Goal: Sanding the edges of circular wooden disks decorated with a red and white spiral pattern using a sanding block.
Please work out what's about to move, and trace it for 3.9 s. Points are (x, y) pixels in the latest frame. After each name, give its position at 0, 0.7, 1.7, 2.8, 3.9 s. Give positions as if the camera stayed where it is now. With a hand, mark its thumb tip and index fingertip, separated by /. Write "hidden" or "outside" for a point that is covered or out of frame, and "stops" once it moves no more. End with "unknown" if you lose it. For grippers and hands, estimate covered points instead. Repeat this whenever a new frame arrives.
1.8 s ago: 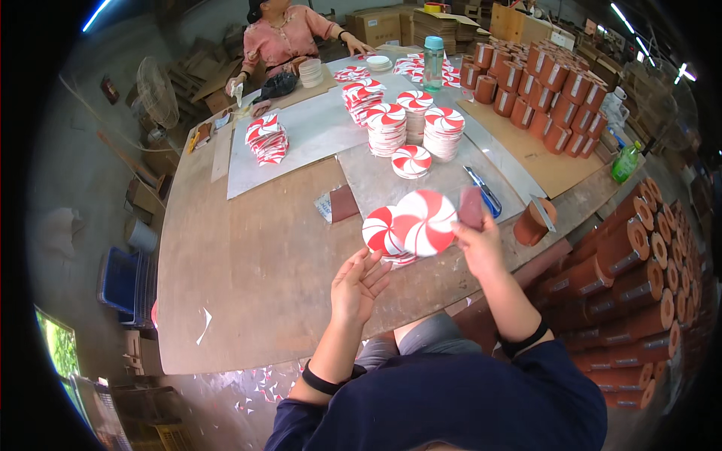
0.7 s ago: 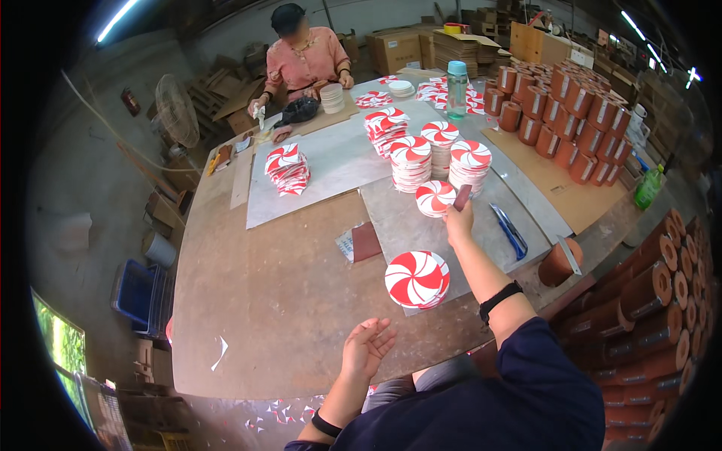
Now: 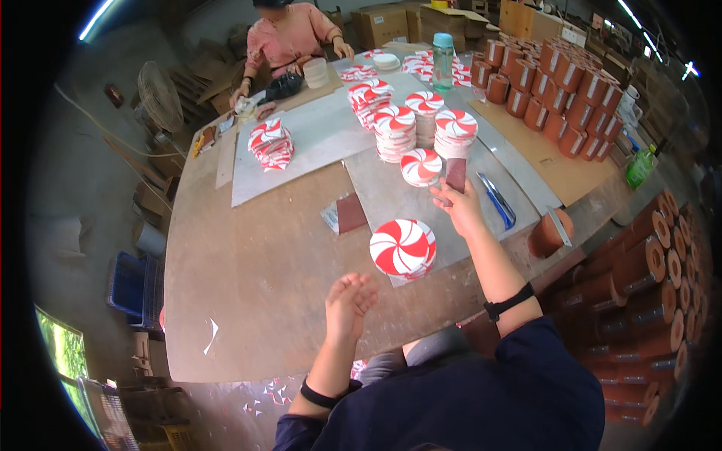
red and white spiral disk: (400, 246) (410, 249) (399, 247) (382, 259) (407, 237)
folded maroon sandpaper: (455, 174) (422, 220) (408, 221) (408, 232) (424, 215)
left hand: (355, 281)/(358, 276) (394, 264)/(385, 240) (375, 255)/(359, 235) (364, 265)/(338, 233) (394, 241)/(362, 218)
right hand: (446, 185)/(450, 175) (417, 245)/(422, 233) (403, 248)/(407, 230) (400, 258)/(401, 241) (416, 231)/(421, 217)

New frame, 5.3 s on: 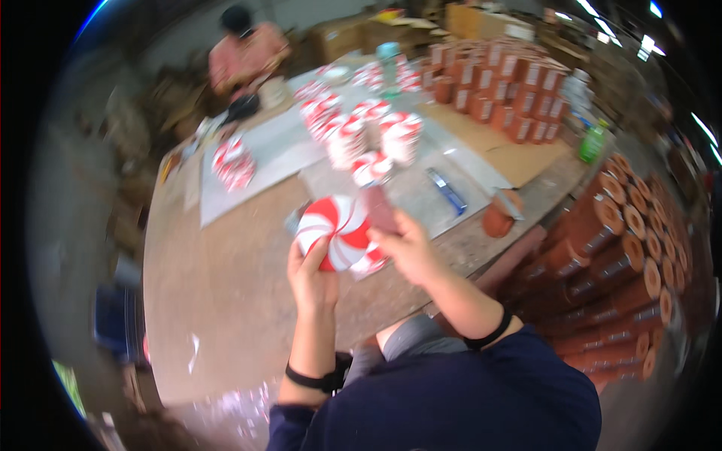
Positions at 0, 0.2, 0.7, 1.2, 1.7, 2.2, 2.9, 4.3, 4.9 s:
red and white spiral disk: (335, 232) (332, 261) (336, 287) (320, 285) (316, 289) (320, 297) (326, 303) (328, 334) (327, 250)
folded maroon sandpaper: (378, 209) (380, 236) (360, 259) (355, 275) (357, 279) (360, 257) (380, 287) (378, 238) (377, 225)
left hand: (322, 241)/(314, 222) (310, 270)/(314, 244) (322, 290)/(327, 266) (306, 289)/(310, 270) (305, 293)/(307, 274) (310, 297)/(309, 275) (315, 303)/(305, 275) (319, 331)/(312, 275) (309, 281)/(313, 256)
right hand: (371, 235)/(367, 217) (374, 249)/(363, 225) (366, 290)/(342, 274) (371, 284)/(345, 275) (378, 285)/(346, 282) (373, 275)/(348, 266) (391, 286)/(365, 283) (379, 276)/(362, 260) (356, 249)/(360, 221)

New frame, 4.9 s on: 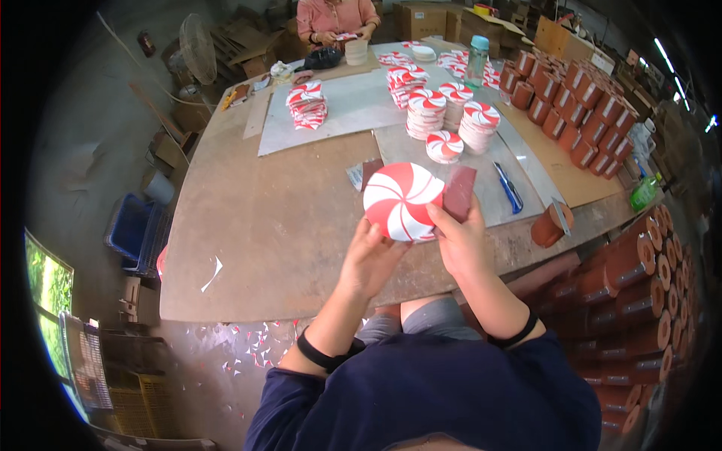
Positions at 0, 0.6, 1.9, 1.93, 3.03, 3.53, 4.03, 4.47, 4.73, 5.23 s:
red and white spiral disk: (404, 201) (394, 211) (387, 215) (390, 215) (386, 216) (387, 221) (392, 222) (388, 225) (394, 229) (390, 236)
folded maroon sandpaper: (458, 193) (440, 210) (436, 223) (443, 211) (449, 217) (444, 212) (424, 245) (439, 225) (424, 241) (455, 208)
left hand: (380, 224)/(387, 203) (386, 216)/(393, 207) (389, 219)/(393, 209) (389, 219)/(393, 209) (385, 223)/(385, 209) (382, 227)/(388, 214) (385, 230)/(394, 219) (379, 232)/(389, 220) (380, 234)/(393, 222) (380, 240)/(391, 221)
right hand: (433, 208)/(442, 184) (444, 222)/(433, 206) (442, 230)/(431, 219) (448, 225)/(437, 214) (451, 229)/(439, 214) (452, 228)/(438, 215) (441, 239)/(429, 225) (443, 240)/(427, 227) (440, 241)/(426, 227) (455, 226)/(440, 209)

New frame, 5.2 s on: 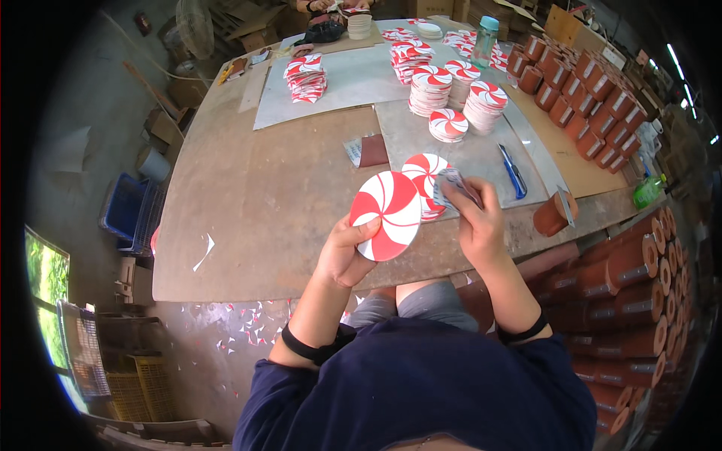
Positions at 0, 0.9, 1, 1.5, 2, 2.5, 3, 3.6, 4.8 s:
red and white spiral disk: (385, 215) (390, 242) (387, 237) (388, 243) (396, 214) (381, 204) (375, 206) (378, 211) (396, 228)
folded maroon sandpaper: (456, 188) (459, 254) (443, 209) (451, 194) (458, 194) (424, 201) (428, 195) (435, 192) (450, 197)
left hand: (374, 219)/(387, 199) (380, 252)/(394, 216) (380, 247)/(393, 212) (376, 252)/(391, 215) (372, 208)/(365, 185) (373, 216)/(381, 202) (370, 217)/(379, 201) (372, 220)/(382, 200) (394, 242)/(386, 215)
right hand: (455, 207)/(440, 188) (458, 240)/(444, 234) (455, 220)/(439, 206) (449, 224)/(443, 209) (432, 217)/(440, 183) (430, 214)/(417, 194) (440, 213)/(420, 199) (439, 219)/(422, 202) (436, 230)/(441, 192)

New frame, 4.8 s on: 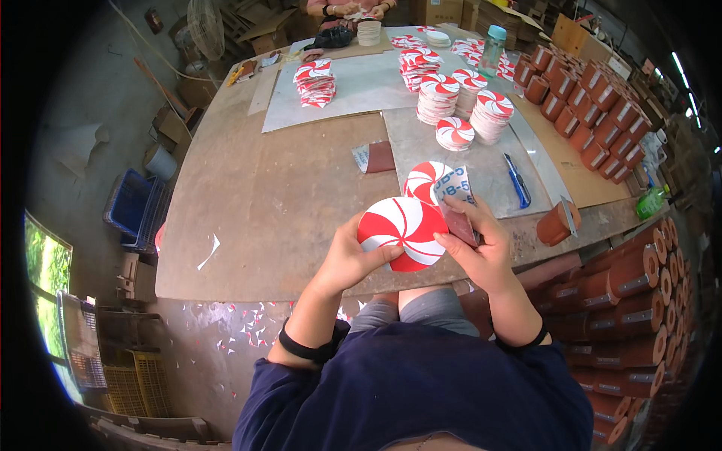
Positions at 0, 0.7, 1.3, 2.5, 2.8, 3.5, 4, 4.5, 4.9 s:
red and white spiral disk: (403, 235) (389, 205) (397, 216) (406, 231) (409, 232) (394, 235) (383, 232) stops
folded maroon sandpaper: (457, 205) (476, 192) (477, 196) (484, 200) (466, 207) (428, 222) (433, 206) (434, 230) (431, 214)
left hand: (401, 248)/(393, 221) (381, 216)/(389, 207) (390, 227)/(399, 209) (395, 242)/(391, 230) (398, 239)/(389, 220) (379, 209)/(401, 204) (371, 210)/(387, 204) (374, 214)/(386, 210) (372, 211)/(379, 208)
right hand: (442, 237)/(448, 200) (466, 211)/(463, 187) (474, 217)/(463, 193) (477, 227)/(470, 202) (455, 239)/(453, 214) (442, 238)/(421, 217) (446, 232)/(424, 215) (443, 242)/(424, 225) (440, 235)/(423, 216)

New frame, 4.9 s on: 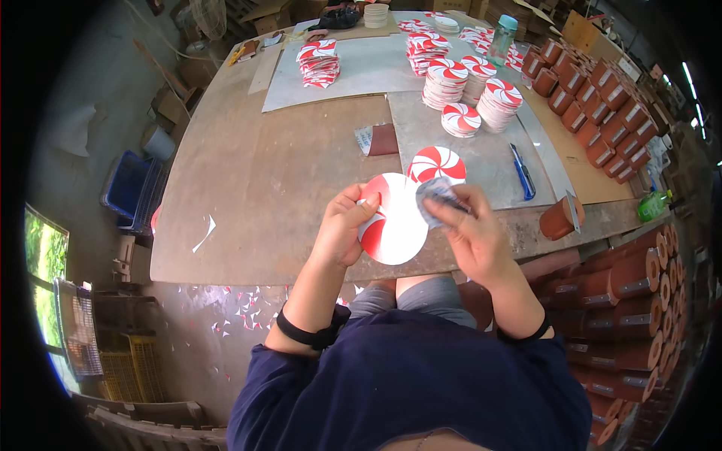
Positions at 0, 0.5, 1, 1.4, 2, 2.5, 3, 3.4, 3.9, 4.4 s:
red and white spiral disk: (391, 219) (387, 212) (374, 197) (386, 210) (367, 183) (379, 184) (385, 157) (405, 175) (424, 205) (438, 188)
folded maroon sandpaper: (440, 201) (452, 187) (418, 237) (433, 171) (399, 262) (430, 188) (464, 183) (471, 168) (491, 172) (494, 174)
left hand: (377, 194)/(383, 191) (368, 187)/(374, 183) (351, 176)/(357, 172) (366, 182)/(372, 178) (342, 164)/(357, 161) (354, 166)/(367, 161) (360, 163)/(362, 161) (390, 186)/(386, 173) (387, 187)/(388, 178) (390, 177)/(397, 179)
right hand: (447, 223)/(432, 202) (452, 218)/(441, 190) (429, 256)/(409, 235) (443, 207)/(426, 176) (404, 268)/(390, 256) (432, 211)/(417, 184) (454, 198)/(451, 177) (447, 189)/(458, 160) (469, 195)/(477, 166) (475, 196)/(487, 165)

